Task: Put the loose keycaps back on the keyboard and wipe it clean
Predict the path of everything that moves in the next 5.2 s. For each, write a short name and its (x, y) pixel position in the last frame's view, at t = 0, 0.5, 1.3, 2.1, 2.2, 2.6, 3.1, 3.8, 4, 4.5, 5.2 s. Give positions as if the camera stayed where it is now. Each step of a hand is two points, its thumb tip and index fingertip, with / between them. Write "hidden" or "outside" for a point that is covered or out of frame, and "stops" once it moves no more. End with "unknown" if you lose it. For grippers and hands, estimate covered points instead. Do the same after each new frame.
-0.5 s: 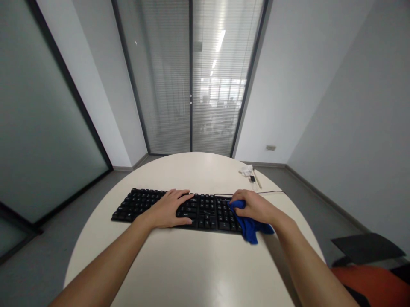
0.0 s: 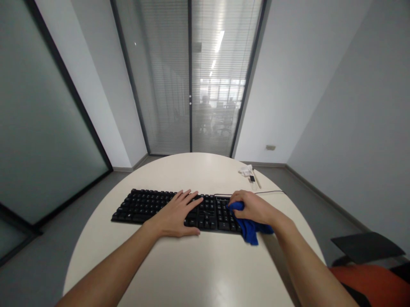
blue cleaning cloth: (248, 224) (248, 230) (250, 244) (252, 227) (253, 227) (254, 235) (257, 235) (256, 233) (256, 235) (258, 244) (253, 229)
right hand: (238, 212)/(229, 209) (241, 221)/(235, 221) (245, 238)/(240, 240) (244, 215)/(235, 212) (244, 217)/(237, 215) (248, 228)/(247, 227) (244, 219)/(237, 218) (243, 222)/(239, 220) (244, 225)/(239, 221) (249, 237)/(243, 237) (240, 215)/(235, 209)

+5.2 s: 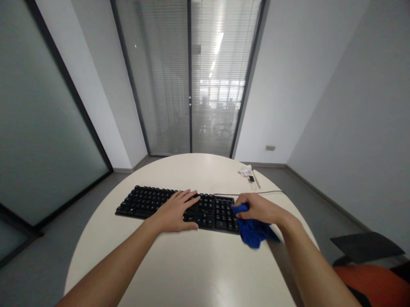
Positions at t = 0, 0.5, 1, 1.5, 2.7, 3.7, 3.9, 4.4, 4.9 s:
blue cleaning cloth: (252, 229) (255, 232) (247, 222) (236, 216) (252, 224) (260, 244) (251, 226) (247, 222) (247, 225)
right hand: (239, 215)/(234, 208) (241, 216)/(235, 210) (230, 205)/(225, 202) (220, 206)/(213, 200) (241, 210)/(235, 206) (246, 233)/(239, 232) (236, 208)/(231, 206) (231, 207)/(225, 204) (236, 213)/(225, 207)

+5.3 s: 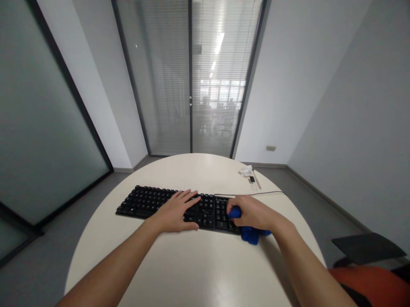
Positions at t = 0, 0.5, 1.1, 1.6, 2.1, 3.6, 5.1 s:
blue cleaning cloth: (248, 229) (248, 233) (247, 228) (242, 223) (244, 229) (236, 226) (237, 230)
right hand: (239, 220)/(230, 216) (238, 227)/(230, 222) (230, 213)/(225, 208) (229, 210)/(222, 205) (232, 221)/(225, 220) (219, 211)/(214, 206) (224, 212)/(219, 208)

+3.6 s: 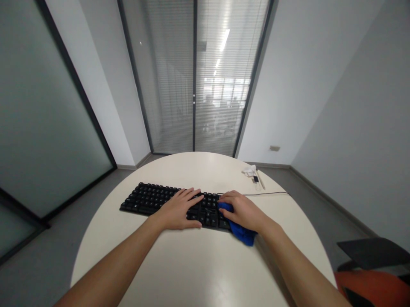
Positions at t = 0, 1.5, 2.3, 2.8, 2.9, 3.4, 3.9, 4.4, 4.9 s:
blue cleaning cloth: (239, 226) (240, 229) (239, 233) (235, 222) (235, 223) (237, 228) (237, 229) (231, 222) (234, 231)
right hand: (221, 210)/(217, 205) (227, 211)/(221, 207) (225, 213)/(216, 208) (223, 202)/(217, 197) (224, 204)/(217, 197) (225, 210)/(217, 204) (224, 207)/(216, 201) (220, 203)/(213, 197) (221, 213)/(212, 207)

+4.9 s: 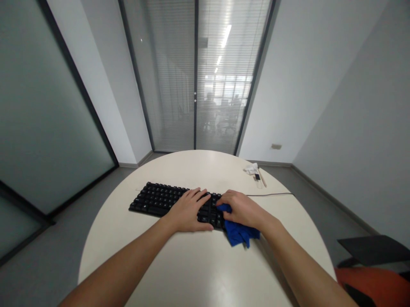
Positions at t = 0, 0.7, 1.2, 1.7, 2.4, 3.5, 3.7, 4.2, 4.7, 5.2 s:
blue cleaning cloth: (238, 229) (232, 219) (232, 220) (233, 225) (240, 221) (241, 235) (239, 233) (238, 236) (250, 237) (239, 230)
left hand: (213, 231)/(212, 196) (213, 231)/(211, 196) (214, 231)/(210, 197) (213, 231)/(210, 197) (211, 221)/(207, 192) (207, 220)/(208, 193) stops
right hand: (225, 212)/(216, 207) (219, 198)/(213, 192) (219, 202)/(212, 196) (219, 208)/(210, 203) (228, 204)/(219, 197) (231, 224)/(218, 221) (225, 218)/(212, 212) (226, 223)/(212, 220) (240, 224)/(227, 222) (225, 215)/(215, 210)

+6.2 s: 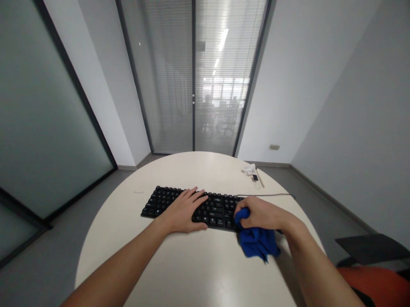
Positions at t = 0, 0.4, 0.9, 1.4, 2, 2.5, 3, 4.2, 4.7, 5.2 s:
blue cleaning cloth: (256, 238) (233, 214) (236, 216) (238, 216) (244, 222) (246, 225) (241, 224) (247, 231) (245, 229) (243, 233)
right hand: (245, 221)/(237, 218) (222, 200)/(218, 188) (227, 202)/(220, 195) (230, 202)/(222, 195) (230, 207)/(220, 198) (233, 211)/(222, 202) (227, 209)/(218, 200) (240, 217)/(226, 210) (228, 213)/(221, 207) (223, 215)/(217, 212)

